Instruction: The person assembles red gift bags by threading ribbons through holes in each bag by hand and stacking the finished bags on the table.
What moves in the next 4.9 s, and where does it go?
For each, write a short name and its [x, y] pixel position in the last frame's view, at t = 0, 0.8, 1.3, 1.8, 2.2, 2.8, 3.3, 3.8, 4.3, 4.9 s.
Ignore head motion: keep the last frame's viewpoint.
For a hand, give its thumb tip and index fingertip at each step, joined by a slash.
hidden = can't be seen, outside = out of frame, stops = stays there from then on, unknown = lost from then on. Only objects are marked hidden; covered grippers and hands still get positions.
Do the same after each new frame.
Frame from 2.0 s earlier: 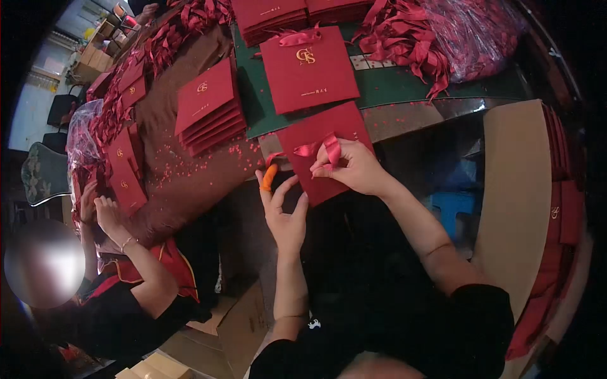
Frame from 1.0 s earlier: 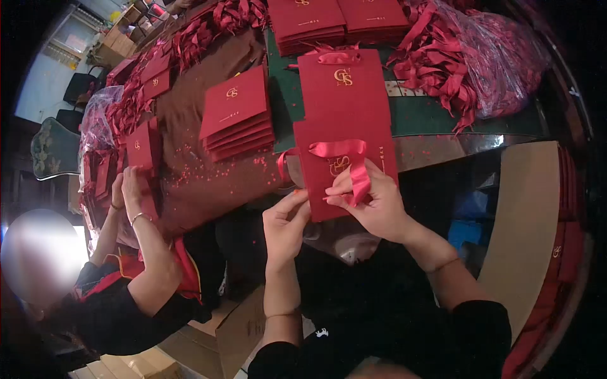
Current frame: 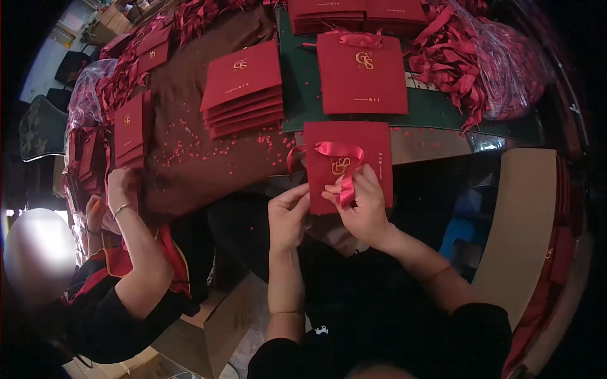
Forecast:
red paper gift bag: [348, 167] [349, 166] [356, 164] [367, 179] [390, 159] [348, 230] [291, 190] [328, 181] [321, 175] [329, 155]
red satin ribbon: [353, 158] [349, 157] [357, 166] [374, 190] [341, 188] hidden hidden hidden hidden hidden
left hand: [311, 194]/[314, 182] [314, 194]/[315, 179] [325, 208]/[331, 200] [318, 223]/[324, 214] [262, 209]/[262, 201] [237, 206]/[250, 181] [262, 194]/[245, 170] [292, 182]/[274, 156] [278, 178]/[263, 151] [290, 161]/[276, 146]
right hand: [327, 195]/[331, 188] [324, 194]/[329, 187] [339, 209]/[345, 195] [403, 202]/[392, 192] [427, 182]/[415, 174] [378, 225]/[363, 224] [438, 120]/[443, 104] [364, 127]/[349, 83] [356, 102]/[346, 67] [411, 57]/[407, 51]

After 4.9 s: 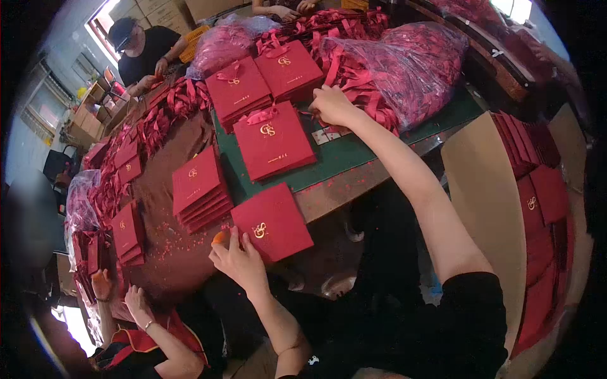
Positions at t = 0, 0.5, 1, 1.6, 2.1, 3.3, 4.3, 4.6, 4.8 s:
red satin ribbon: [318, 111] [344, 42] [314, 117] [271, 238] [276, 240] [283, 241] stops
left hand: [244, 238]/[231, 229] [255, 231]/[231, 225] [255, 229]/[231, 226] [244, 229]/[237, 220] [238, 232]/[238, 222] [243, 238]/[241, 225] stops
right hand: [319, 114]/[315, 110] [348, 26]/[344, 24] [379, 28]/[364, 25] [235, 216]/[234, 216] [240, 224]/[242, 225] [246, 218]/[249, 215] [248, 228]/[250, 223] stops

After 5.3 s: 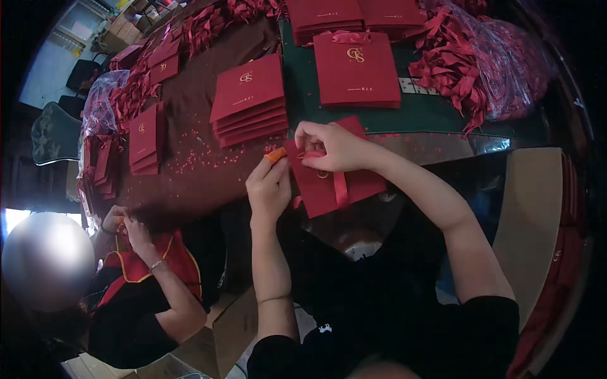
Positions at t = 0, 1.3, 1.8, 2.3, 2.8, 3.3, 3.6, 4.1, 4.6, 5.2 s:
red paper gift bag: [336, 168] [331, 166] [328, 161] [329, 162] [332, 162] [330, 162] [330, 163] [330, 164] [321, 168] [321, 169]
red satin ribbon: [337, 178] [325, 169] [339, 147] [338, 140] [320, 154] [311, 163] [302, 172] [327, 138] [306, 160] [297, 175]
left hand: [284, 164]/[284, 157] [323, 187]/[302, 159] [309, 185]/[288, 164] [303, 199]/[294, 183] [304, 200]/[301, 187] [305, 201]/[301, 189] [305, 203]/[302, 194] [316, 203]/[312, 195] [304, 211]/[301, 207] [274, 214]/[273, 210]
right hand: [306, 162]/[303, 145] [338, 181]/[333, 161] [335, 187]/[329, 190] [320, 187]/[318, 180] [316, 192]/[316, 183] [320, 197]/[317, 185] [319, 197]/[317, 187] [320, 202]/[318, 183] [337, 155]/[331, 165] [344, 145]/[330, 163]

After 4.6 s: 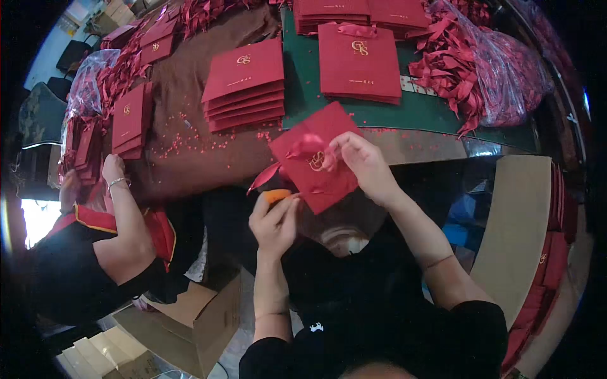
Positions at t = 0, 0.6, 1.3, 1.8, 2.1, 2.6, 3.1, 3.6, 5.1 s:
red paper gift bag: [321, 157] [320, 157] [332, 145] [361, 53] stops
red paper gift bag: [244, 69] [244, 69] [244, 69] [244, 69] [244, 69] [247, 72] [327, 141] [345, 168] [343, 165]
red satin ribbon: hidden hidden [305, 156] [363, 24] stops
red satin ribbon: [303, 148] [290, 165] [300, 198] hidden hidden hidden hidden hidden hidden
left hand: [296, 203]/[294, 198] [264, 205]/[263, 201] [199, 192]/[187, 162] [339, 76]/[315, 61] [345, 76]/[320, 56] [269, 107]/[249, 63] [335, 189]/[337, 156] [345, 168]/[319, 123] [343, 169]/[324, 122]
right hand: [339, 144]/[330, 155] [347, 134]/[328, 153] [377, 155]/[381, 130] [386, 57]/[401, 36] [382, 59]/[403, 42] [366, 105]/[374, 72] [355, 116]/[334, 114] [358, 152]/[369, 122] unknown

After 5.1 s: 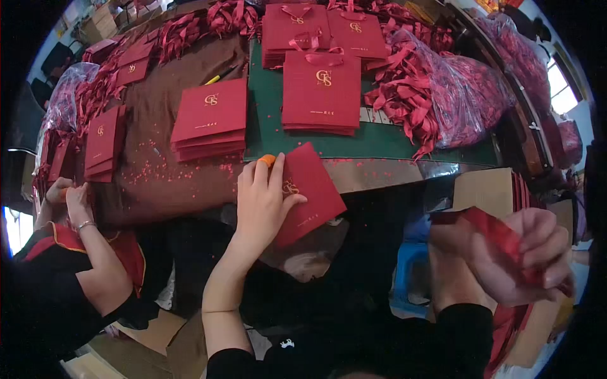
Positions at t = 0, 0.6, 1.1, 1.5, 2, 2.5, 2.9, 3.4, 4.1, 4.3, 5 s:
red paper gift bag: [301, 194] [297, 196] [304, 200] [308, 200] [308, 205] [309, 208] [317, 190] [320, 193] [322, 196] stops
red satin ribbon: [493, 235] [319, 186] [305, 174] [302, 180] hidden hidden hidden [353, 205] [311, 174] [314, 171] [300, 174]
left hand: [300, 199]/[281, 156] [288, 186]/[276, 158] [280, 181]/[271, 174] [284, 181]/[281, 166] [280, 182]/[278, 165] [282, 185]/[283, 170] [282, 179]/[284, 166] [287, 177]/[291, 167] [286, 175]/[292, 167] [284, 175]/[292, 168] [275, 182]/[281, 173]
right hand: [525, 252]/[549, 234] [305, 178]/[306, 167] [300, 172]/[302, 165] [297, 181]/[303, 178] [292, 178]/[296, 175] [291, 177]/[300, 179] [288, 183]/[300, 176] [296, 166]/[305, 170] [302, 187]/[311, 181] [305, 185]/[312, 181] [306, 182]/[311, 177]

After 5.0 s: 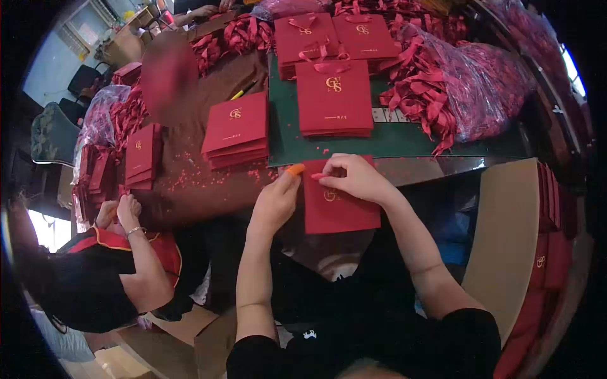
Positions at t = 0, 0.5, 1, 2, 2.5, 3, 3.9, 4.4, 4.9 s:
left hand: [295, 184]/[300, 176] [298, 186]/[300, 176] [299, 188]/[299, 177] [272, 195]/[266, 177] outside outside outside [304, 196]/[305, 181] [278, 183]/[281, 175]
right hand: [321, 183]/[328, 178] [324, 174]/[329, 174] [322, 165]/[326, 175] [319, 181]/[325, 184] stops

